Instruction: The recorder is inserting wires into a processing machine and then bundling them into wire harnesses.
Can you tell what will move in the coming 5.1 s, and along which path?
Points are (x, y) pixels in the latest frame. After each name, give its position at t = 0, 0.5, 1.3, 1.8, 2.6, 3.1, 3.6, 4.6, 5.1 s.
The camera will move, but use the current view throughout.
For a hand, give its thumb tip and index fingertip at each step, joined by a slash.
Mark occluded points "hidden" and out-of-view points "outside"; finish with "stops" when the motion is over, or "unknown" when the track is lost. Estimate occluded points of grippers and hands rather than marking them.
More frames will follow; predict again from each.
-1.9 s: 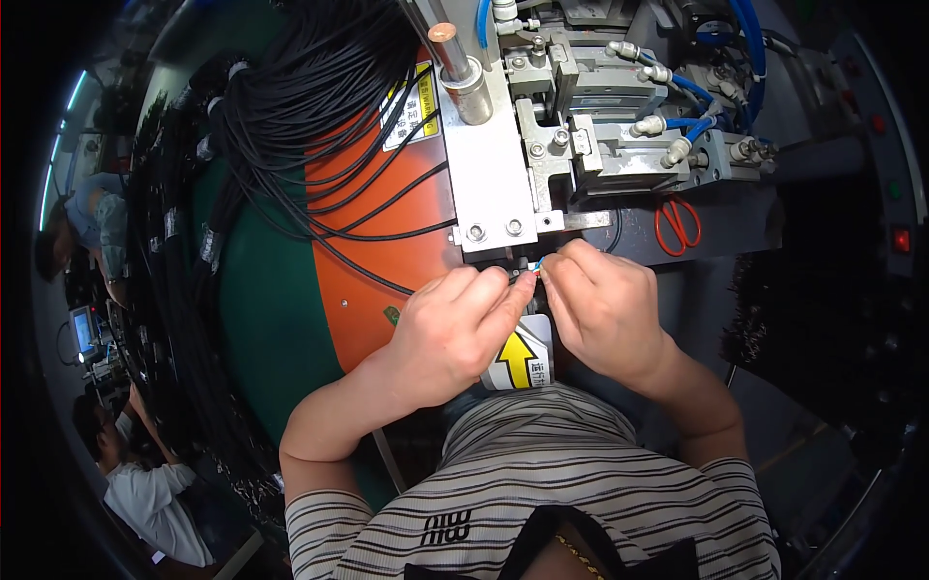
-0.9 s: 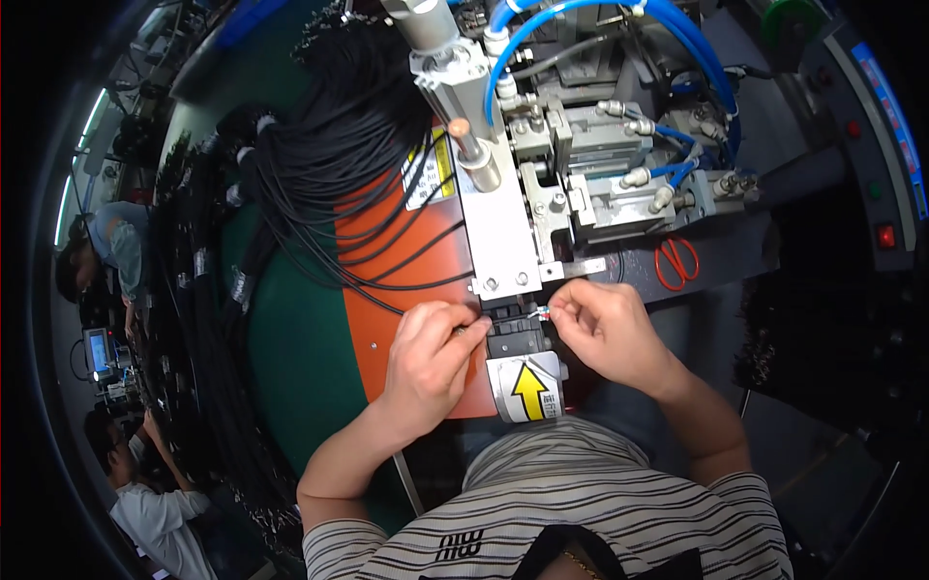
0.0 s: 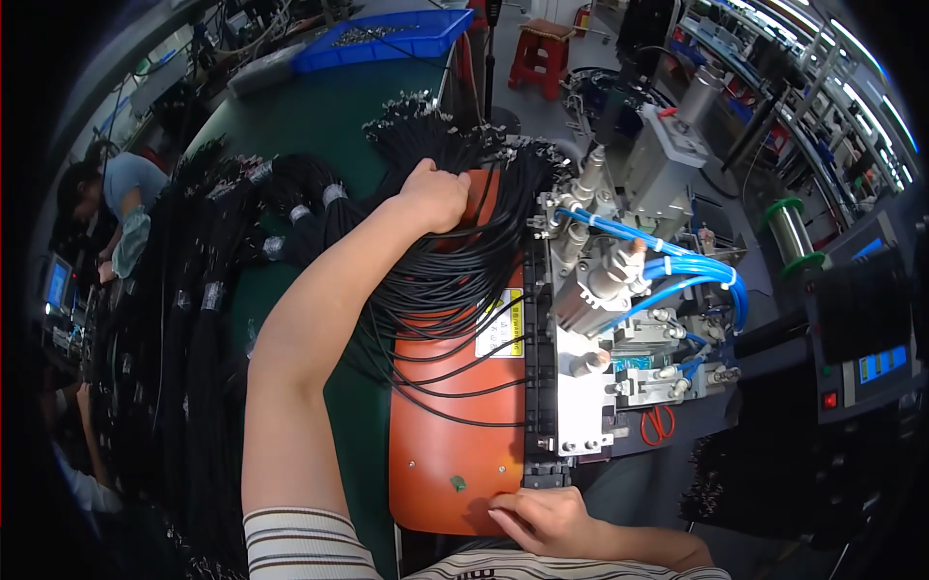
bunch of black cables with metal USB plugs: (462, 261) (475, 240) (424, 123) (229, 87) (73, 163) (97, 205) (74, 361) hidden hidden
left hand: (450, 201)/(456, 184) (562, 180)/(517, 170) (477, 84)/(474, 82) (437, 89)/(435, 80) (444, 114)/(438, 94) (458, 157)/(444, 118) (459, 204)/(439, 143) (520, 211)/(510, 153) (539, 220)/(526, 165)
right hand: (494, 514)/(497, 505) (495, 522)/(500, 514) (500, 523)/(503, 514) (503, 509)/(506, 502) (505, 504)/(507, 498) (505, 502)/(507, 496) (528, 424)/(518, 417) outside (371, 8)/outside

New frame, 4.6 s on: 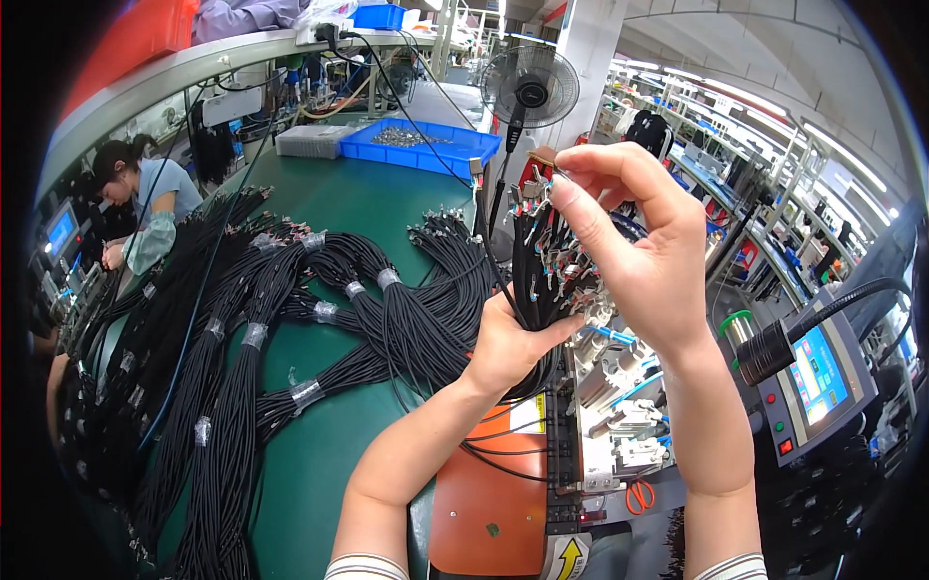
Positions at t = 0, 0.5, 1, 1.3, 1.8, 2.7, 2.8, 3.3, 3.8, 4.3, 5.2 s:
left hand: (580, 322)/(578, 287) (588, 329)/(584, 295) (592, 329)/(587, 297) (591, 329)/(586, 297) (594, 339)/(589, 308) (544, 290)/(542, 268) (544, 291)/(542, 267) (548, 292)/(544, 266) (552, 294)/(550, 257) (535, 277)/(544, 254) (530, 285)/(541, 264)
right hand: (557, 189)/(565, 165) (561, 199)/(570, 180) (579, 200)/(583, 189) (576, 196)/(577, 183) (568, 210)/(568, 189) (562, 254)/(554, 240) (560, 255)/(551, 240) (549, 252)/(548, 239) (537, 257)/(537, 230) stops

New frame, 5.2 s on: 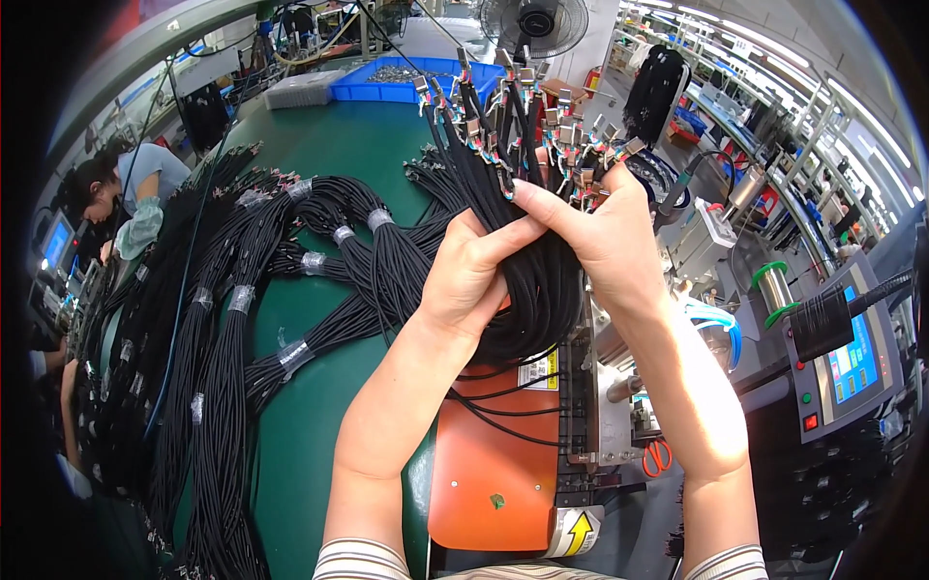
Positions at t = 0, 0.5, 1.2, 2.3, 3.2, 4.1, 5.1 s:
bunch of black cables with metal USB plugs: (537, 297) (537, 296) (541, 299) (537, 303) (532, 309) (555, 300) (492, 240)
left hand: (533, 216)/(547, 190) (537, 223)/(548, 196) (541, 212)/(550, 181) (550, 224)/(549, 185) (559, 223)/(563, 191) (561, 233)/(549, 228) (494, 161)/(475, 164)
right hand: (531, 179)/(540, 156) (536, 191)/(538, 170) (558, 181)/(553, 158) (557, 196)/(557, 169) (563, 193)/(561, 171) (530, 213)/(541, 180) (490, 530)/(492, 500)

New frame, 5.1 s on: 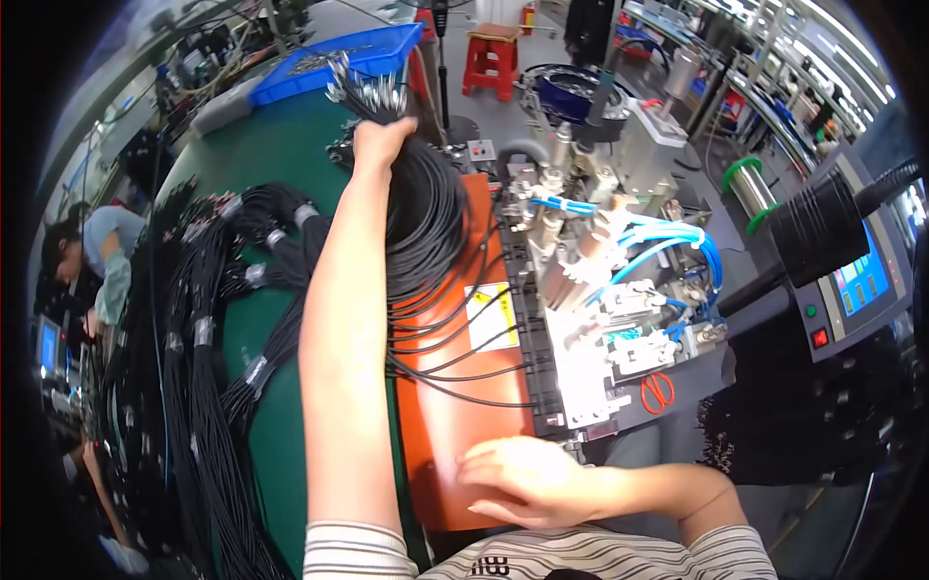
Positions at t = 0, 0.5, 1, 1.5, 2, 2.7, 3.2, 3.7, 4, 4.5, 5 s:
long taped bundle of black cables with stripped ends: hidden hidden (171, 431) (171, 431) (171, 431) (180, 453) (178, 454) (179, 447) (178, 445) (180, 454) (173, 476)
left hand: (412, 123)/(397, 131) (298, 164)/(297, 170) (349, 200)/(343, 207) (162, 487)/(155, 486) (174, 519)/(166, 518) (177, 519)/(176, 514) (168, 512)/(169, 510) (163, 509)/(159, 504) (163, 506)/(158, 501) (166, 512)/(159, 506) (159, 519)/(169, 536)
right hand: (473, 508)/(464, 478) (486, 513)/(481, 487) (505, 479)/(492, 463) (520, 434)/(510, 433) (524, 413)/(520, 403) (526, 414)/(523, 407) (522, 417)/(520, 410) (528, 409)/(525, 403) (529, 409)/(524, 402) (517, 421)/(512, 415) (510, 423)/(505, 416)

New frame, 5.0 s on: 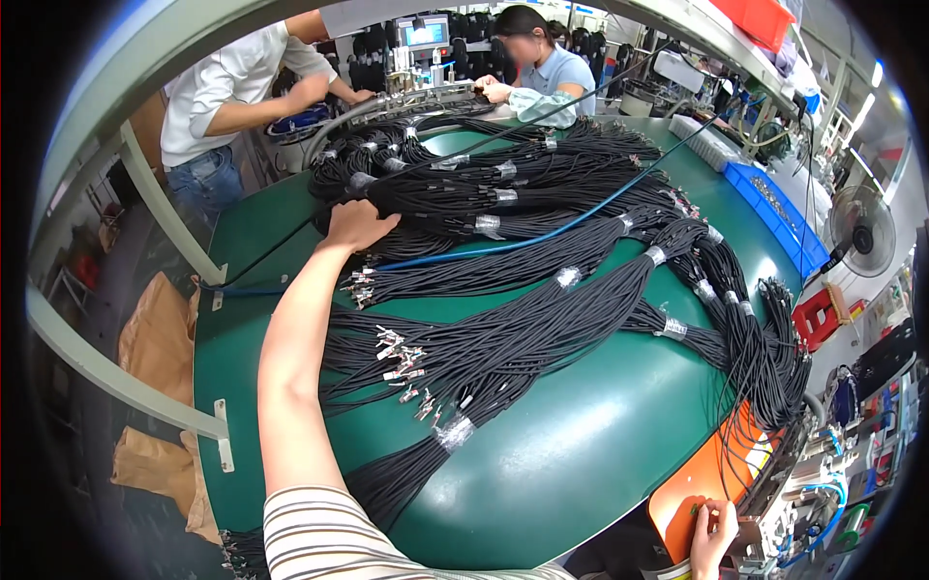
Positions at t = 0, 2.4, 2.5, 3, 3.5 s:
long taped bundle of black cables with stripped ends: (414, 220) (672, 162) (704, 207) (725, 328) (713, 337)
right hand: (707, 507)/(712, 501) outside outside/(598, 576) (722, 399)/(717, 401) (703, 429)/(700, 439)

